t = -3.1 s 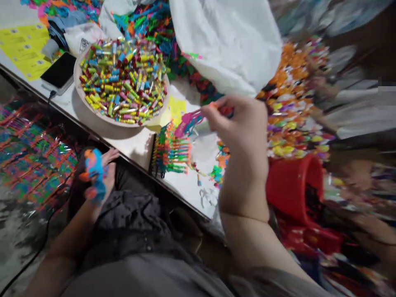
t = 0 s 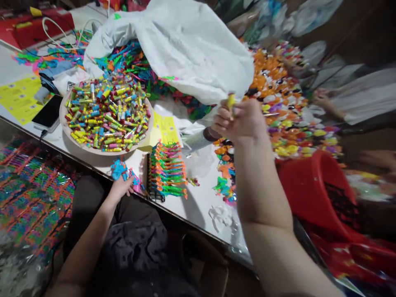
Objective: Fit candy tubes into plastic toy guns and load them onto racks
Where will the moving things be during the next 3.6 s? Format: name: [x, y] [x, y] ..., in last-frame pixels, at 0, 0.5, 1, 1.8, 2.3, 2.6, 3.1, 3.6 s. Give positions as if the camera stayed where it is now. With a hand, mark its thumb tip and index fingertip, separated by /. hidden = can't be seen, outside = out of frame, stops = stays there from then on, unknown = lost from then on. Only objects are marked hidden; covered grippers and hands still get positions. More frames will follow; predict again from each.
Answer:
blue plastic toy guns: [120, 171] [128, 169] [137, 166] [134, 181] stops
pink plastic toy gun: [135, 181] [138, 173] [146, 177] [147, 208] stops
green plastic toy gun: hidden hidden [158, 86] [128, 218] [123, 231] [126, 229] [126, 226] [120, 226]
yellow candy tube with red cap: [231, 102] hidden hidden [141, 232] [152, 229] [151, 233] [149, 230] [145, 225]
left hand: [136, 177]/[132, 179] [144, 168]/[141, 171] [139, 170]/[143, 175] [133, 223]/[138, 203] [135, 235]/[127, 225] [107, 223]/[129, 223] [131, 232]/[130, 216] [131, 230]/[122, 216]

